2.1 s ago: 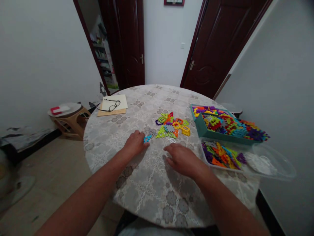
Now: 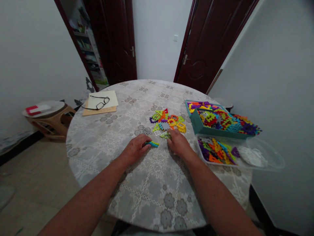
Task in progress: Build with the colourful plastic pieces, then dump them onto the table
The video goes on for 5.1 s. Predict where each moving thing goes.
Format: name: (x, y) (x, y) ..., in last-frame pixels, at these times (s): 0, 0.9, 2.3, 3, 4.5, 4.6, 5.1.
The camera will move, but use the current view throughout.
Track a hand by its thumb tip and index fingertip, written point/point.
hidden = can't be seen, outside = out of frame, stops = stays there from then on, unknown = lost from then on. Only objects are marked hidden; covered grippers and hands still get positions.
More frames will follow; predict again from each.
grey square plastic tile: (164, 126) (164, 126) (164, 126) (165, 126) (218, 116) (218, 116) (222, 118)
left hand: (150, 145)/(152, 143) (141, 136)/(143, 131) (150, 139)/(151, 138) (150, 146)/(152, 139) stops
right hand: (169, 139)/(167, 132) (154, 148)/(152, 145) (155, 149)/(152, 145) (162, 139)/(160, 130) (217, 116)/(215, 114) (217, 119)/(215, 114) (221, 122)/(218, 118)

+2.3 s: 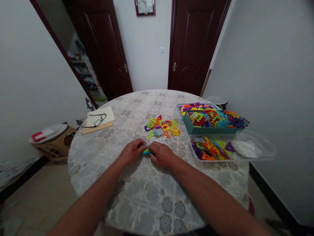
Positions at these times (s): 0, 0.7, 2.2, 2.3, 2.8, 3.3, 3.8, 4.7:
stack of blue and green triangle pieces: (147, 151) (150, 151) (149, 149) (149, 149) (151, 149) (150, 150) (148, 150) (225, 136)
grey square plastic tile: (158, 132) (159, 132) (206, 115) (207, 115) (211, 117) hidden hidden hidden
left hand: (145, 147)/(147, 146) (146, 154)/(148, 146) (146, 151)/(147, 147) (146, 151)/(148, 147) (146, 151)/(147, 146) (146, 153)/(147, 144) stops
right hand: (151, 155)/(148, 152) (157, 145)/(154, 137) (204, 116)/(203, 114) (205, 118)/(203, 114) (210, 120)/(207, 117) (167, 148)/(163, 140) (150, 154)/(147, 146) (225, 139)/(227, 133)

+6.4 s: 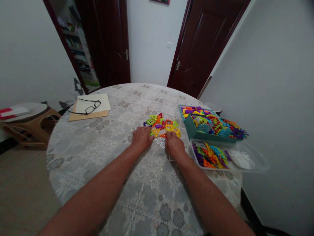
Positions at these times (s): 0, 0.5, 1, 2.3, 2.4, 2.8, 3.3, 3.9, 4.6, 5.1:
bunch of orange and green triangle pieces: (160, 134) (159, 136) (160, 139) (162, 141) (162, 141) (163, 137) (158, 141) (158, 138) (161, 141) (217, 153)
left hand: (153, 137)/(152, 130) (156, 139)/(159, 130) (156, 142)/(162, 132) (161, 141)/(166, 135) (161, 141)/(165, 134) (156, 135)/(156, 130) (158, 135)/(161, 134) (160, 133)/(161, 132) (163, 137)/(162, 134) (152, 133)/(152, 130)
right hand: (168, 139)/(166, 136) (165, 141)/(162, 138) (165, 142)/(162, 136) (163, 142)/(163, 135) (164, 142)/(163, 139) (167, 141)/(165, 138) (162, 143)/(157, 136) (163, 141)/(159, 131) (165, 144)/(161, 137) (221, 154)/(219, 146)

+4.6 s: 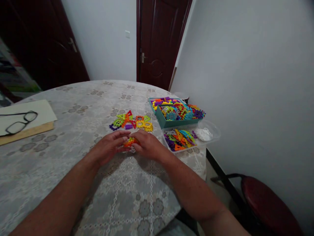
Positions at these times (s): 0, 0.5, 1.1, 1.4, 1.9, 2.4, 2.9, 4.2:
bunch of orange and green triangle pieces: (130, 142) (184, 136) (182, 139) stops
left hand: (129, 138)/(130, 134) (119, 136)/(119, 133) (117, 152)/(120, 147) (117, 153)/(119, 149) (118, 154)/(119, 149) (117, 149)/(122, 146) (123, 148)/(128, 145) (121, 147)/(127, 144)
right hand: (134, 144)/(128, 138) (186, 137)/(185, 130) (148, 156)/(145, 152) (147, 156)/(147, 154) (149, 156)/(150, 154) (135, 151)/(130, 146) (132, 150)/(134, 149) (136, 142)/(133, 142)

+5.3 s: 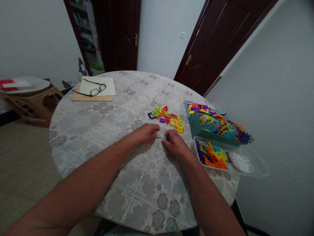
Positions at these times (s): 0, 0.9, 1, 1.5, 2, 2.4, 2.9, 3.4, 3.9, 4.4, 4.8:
bunch of small white square pieces: (161, 136) (159, 136) (160, 135) (159, 134) (161, 136) (162, 134) (236, 137) (239, 150) (241, 162) stops
left hand: (155, 135)/(159, 135) (155, 135)/(159, 135) (155, 137)/(160, 135) (157, 137)/(160, 136) (159, 139)/(161, 138) (166, 138)/(161, 135) (166, 134)/(159, 134) (166, 135)/(159, 134) (155, 121)/(156, 120) (160, 110)/(159, 103) (168, 116)/(167, 112)
right hand: (164, 141)/(165, 138) (165, 138)/(165, 139) (164, 138)/(164, 139) (164, 147)/(166, 145) (165, 141)/(164, 134) (162, 140)/(160, 132) (235, 138)/(232, 135) (241, 145)/(232, 139) (160, 136)/(161, 130) (159, 137)/(158, 132) (161, 136)/(159, 132)

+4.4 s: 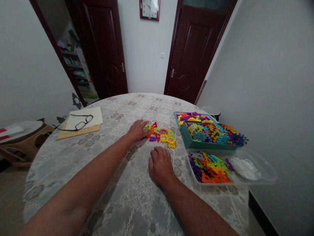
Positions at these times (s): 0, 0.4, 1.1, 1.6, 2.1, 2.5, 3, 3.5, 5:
small purple plastic piece: (153, 139) (153, 139) (154, 146) (155, 152) (159, 150) (160, 147) (158, 149) (187, 119) hidden
lime green square tile: (146, 128) (145, 136) (142, 163) (138, 164) stops
bunch of red, orange and green triangle pieces: (153, 129) (155, 129) (151, 150) (147, 151) (147, 151) stops
left hand: (149, 129)/(148, 122) (159, 133)/(158, 128) (149, 146)/(152, 145) (141, 161)/(147, 147) (142, 152)/(142, 142) (137, 149)/(138, 144) (134, 152)/(138, 144) (136, 148)/(136, 144) (135, 147)/(138, 143)
right hand: (151, 159)/(150, 154) (153, 158)/(150, 153) (154, 155)/(154, 149) (153, 155)/(155, 151) (158, 154)/(159, 148) (159, 151)/(159, 143) (159, 153)/(157, 148) (188, 120)/(185, 116) (152, 157)/(153, 159)

